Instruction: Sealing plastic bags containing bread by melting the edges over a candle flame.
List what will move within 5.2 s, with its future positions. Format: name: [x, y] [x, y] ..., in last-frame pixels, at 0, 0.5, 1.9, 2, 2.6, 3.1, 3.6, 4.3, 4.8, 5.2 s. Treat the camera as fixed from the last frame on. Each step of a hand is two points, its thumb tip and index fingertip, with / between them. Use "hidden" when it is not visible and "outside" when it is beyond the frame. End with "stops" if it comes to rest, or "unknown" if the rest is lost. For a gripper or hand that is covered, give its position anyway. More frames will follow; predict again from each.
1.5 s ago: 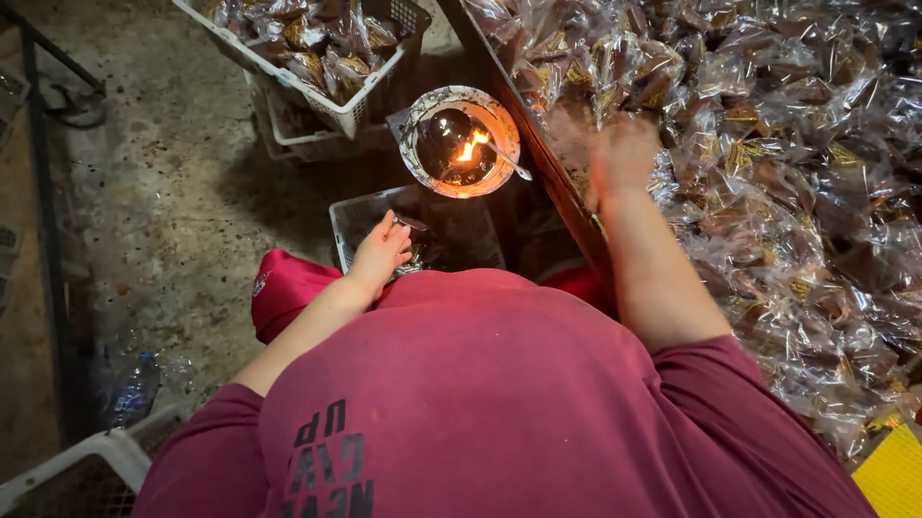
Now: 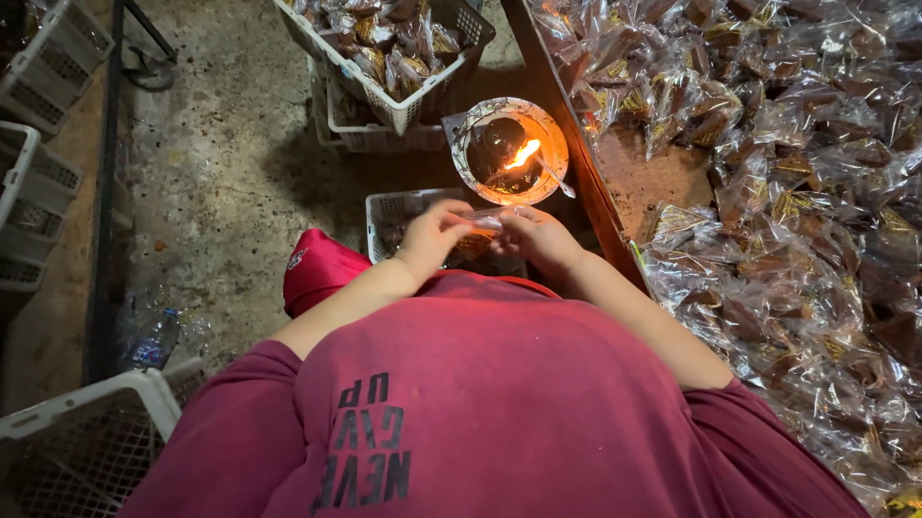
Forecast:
triangular bread in clear plastic bag: [477, 235] [490, 230] [464, 226] [455, 218] hidden hidden hidden hidden hidden hidden
triangular bread in clear plastic bag: [680, 230] [680, 230] [680, 230] [680, 230] [674, 223] [631, 173] [499, 231] [484, 235] [494, 231] [507, 210]
left hand: [477, 227]/[471, 217] [500, 245]/[492, 227] [460, 224]/[450, 213] [452, 221]/[429, 209] [464, 229]/[463, 219] [485, 214]/[498, 218] [492, 237]/[488, 212] [476, 211]/[471, 205] [502, 245]/[502, 241] [490, 232]/[477, 227]
right hand: [498, 217]/[495, 219] [484, 221]/[486, 231] [526, 207]/[530, 208] [590, 185]/[588, 191] [631, 240]/[646, 217] [616, 207]/[631, 154] [505, 247]/[535, 180] [512, 222]/[518, 233] [491, 213]/[488, 217] [510, 170]/[507, 184]

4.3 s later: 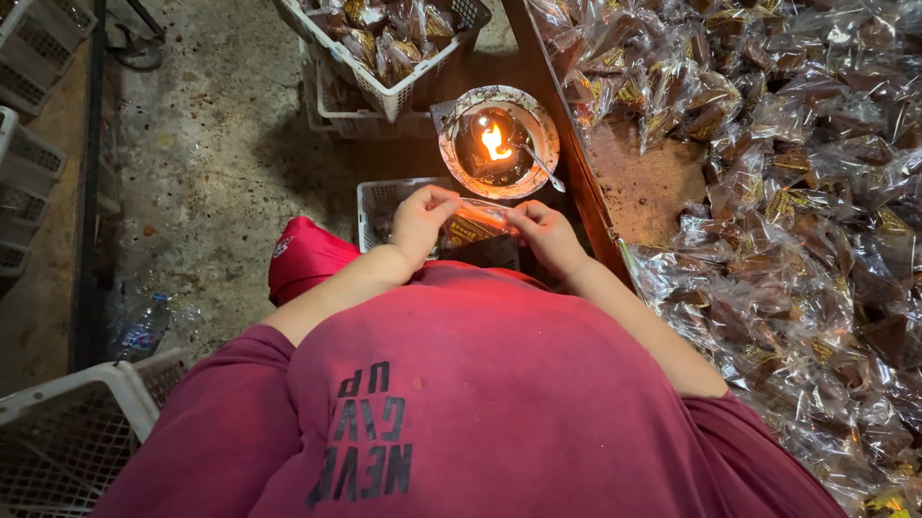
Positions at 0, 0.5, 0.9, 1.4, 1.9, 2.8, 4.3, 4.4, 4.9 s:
triangular bread in clear plastic bag: [471, 226] [481, 222] [497, 200] [468, 218] hidden hidden hidden hidden hidden
left hand: [464, 201]/[459, 195] [490, 237]/[490, 233] [478, 223]/[466, 217] [469, 226]/[463, 199] [408, 215]/[395, 203] [364, 263]/[353, 254] [500, 223]/[498, 217] [499, 213]/[492, 213] [522, 247]/[502, 210]
right hand: [501, 213]/[507, 225] [477, 204]/[475, 207] [501, 158]/[499, 173] [482, 224]/[492, 240] [702, 170]/[733, 153] [730, 145]/[728, 142] [505, 207]/[533, 153] [528, 183]/[520, 173] [535, 182]/[540, 189]

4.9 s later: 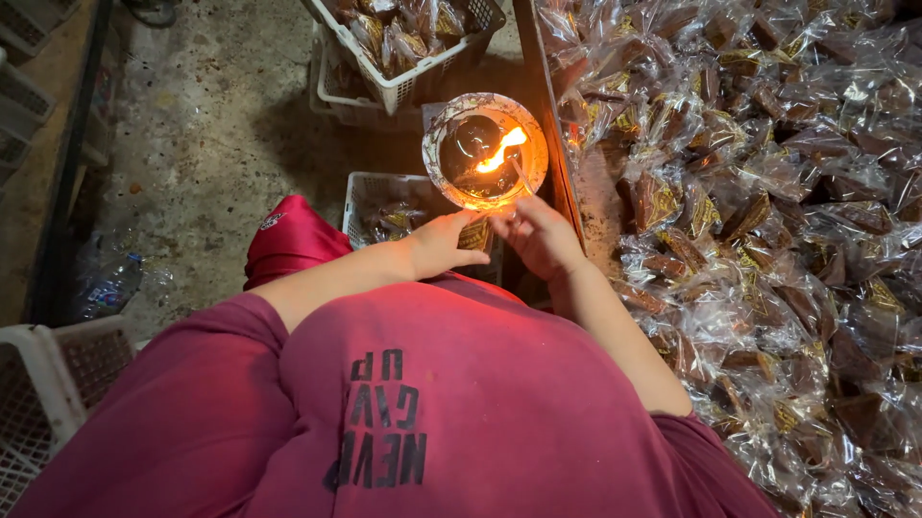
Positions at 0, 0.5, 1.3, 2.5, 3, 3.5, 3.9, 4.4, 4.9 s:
triangular bread in clear plastic bag: [477, 230] [479, 210] [435, 224] hidden hidden hidden hidden hidden hidden
triangular bread in clear plastic bag: hidden hidden hidden [458, 220] [473, 213] [483, 207] [440, 220] [408, 215] hidden
triangular bread in clear plastic bag: hidden hidden hidden hidden hidden hidden hidden [639, 172] [521, 191]
left hand: [493, 262]/[481, 221] [491, 229]/[483, 229] [440, 222]/[419, 206] [454, 197]/[449, 197] [482, 241]/[474, 231] [473, 231]/[471, 242] [441, 201]/[431, 181] [415, 211]/[389, 192] [481, 265]/[478, 186]
right hand: [514, 197]/[518, 205] [520, 195]/[508, 193] [607, 183]/[637, 162] [479, 226]/[489, 223] [511, 181]/[511, 191] [494, 174]/[487, 190] [457, 214]/[461, 231] [617, 185]/[640, 176] [528, 196]/[542, 178]

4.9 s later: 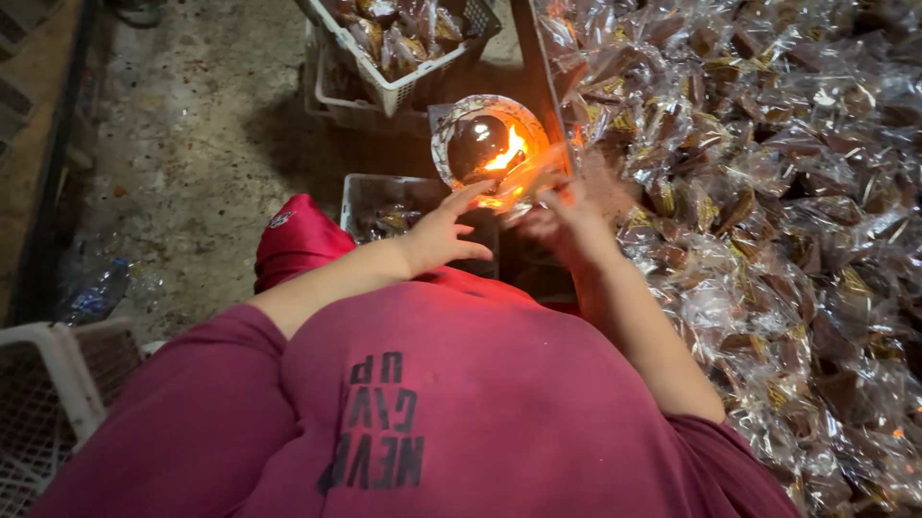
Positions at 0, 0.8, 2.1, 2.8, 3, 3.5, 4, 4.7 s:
triangular bread in clear plastic bag: [530, 187] [465, 216] [477, 219] [485, 225] [453, 216] [414, 225] hidden hidden
triangular bread in clear plastic bag: hidden hidden hidden hidden hidden [639, 163] [560, 172] [489, 210]
left hand: [494, 258]/[490, 182] [465, 222]/[469, 187] [485, 257]/[479, 231] [470, 230]/[471, 215] [451, 202]/[435, 165] [417, 206]/[387, 187] [471, 207]/[474, 186] [475, 232]/[473, 213]
right hand: [538, 191]/[549, 175] [538, 189]/[541, 187] [523, 174]/[513, 173] [490, 183]/[493, 195] [473, 211]/[478, 218] [613, 164]/[639, 160] [547, 177]/[568, 166] [493, 224]/[514, 184]

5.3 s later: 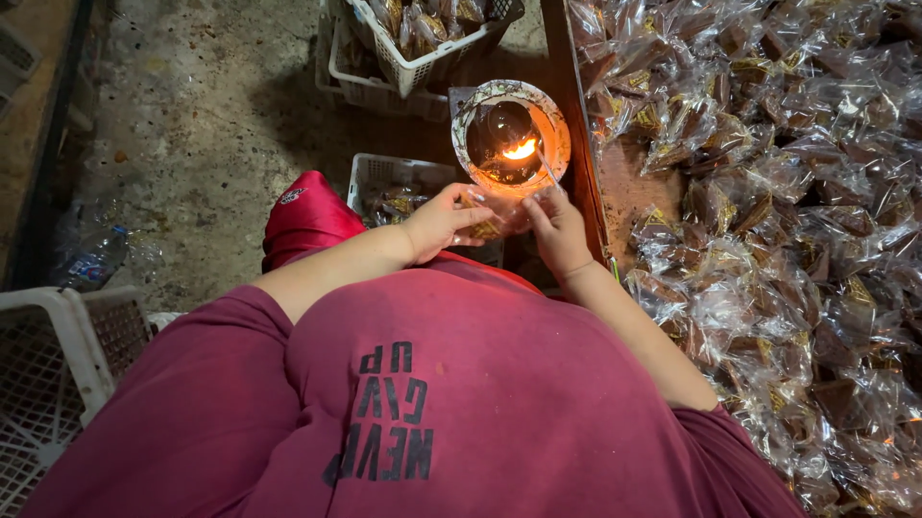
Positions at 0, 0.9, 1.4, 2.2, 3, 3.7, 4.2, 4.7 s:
triangular bread in clear plastic bag: [497, 216] [490, 227] [500, 203] [472, 219] hidden hidden hidden hidden
bunch of bagged brown bread pieces: hidden hidden hidden hidden [705, 40] [650, 95] [664, 179] [669, 151]
left hand: [493, 213]/[484, 194] [499, 255]/[500, 207] [500, 220]/[490, 216] [469, 203]/[464, 174] [358, 245]/[321, 204] [359, 240]/[331, 202] [357, 242]/[330, 204] [351, 242]/[326, 206]
right hand: [529, 199]/[530, 201] [511, 212]/[509, 215] [510, 175]/[507, 183] [510, 188]/[513, 199] [666, 53]/[728, 8] [628, 122]/[652, 107] [651, 214]/[672, 197] [645, 184]/[655, 186]

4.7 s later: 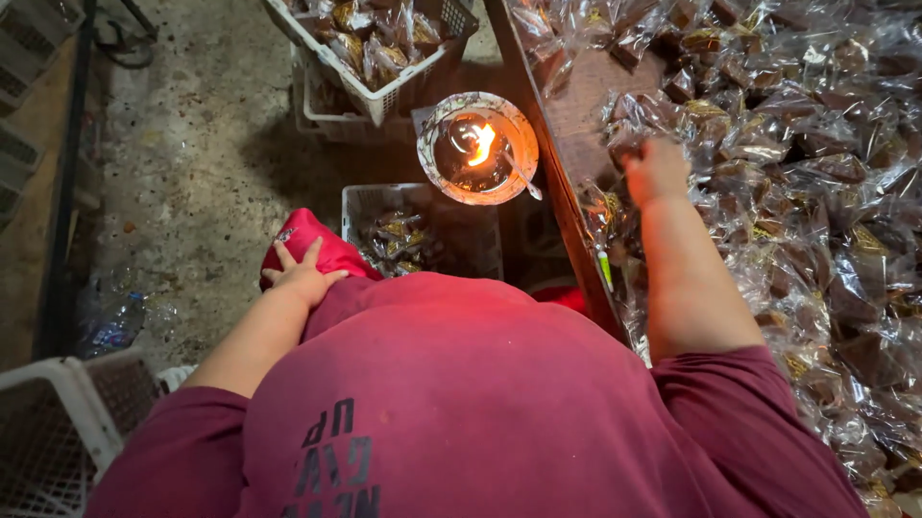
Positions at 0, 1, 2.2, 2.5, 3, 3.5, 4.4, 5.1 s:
triangular bread in clear plastic bag: hidden [475, 225] [469, 227] [480, 223] [493, 204] [477, 247] hidden hidden
triangular bread in clear plastic bag: hidden [611, 214] [611, 214] [611, 214] [611, 214] [611, 214] [607, 190] [635, 197]
left hand: [345, 270]/[317, 239] [464, 224]/[455, 201] [455, 208]/[452, 195] [492, 248]/[478, 228] [502, 223]/[497, 232] [482, 237]/[479, 227] [451, 233]/[441, 225] [454, 237]/[447, 229]
right hand: [624, 166]/[635, 166] [498, 215]/[508, 219] [499, 218]/[507, 226] [549, 179]/[542, 192] [517, 202]/[501, 201] [497, 218]/[506, 221] [590, 202]/[610, 182] [653, 183]/[666, 179]

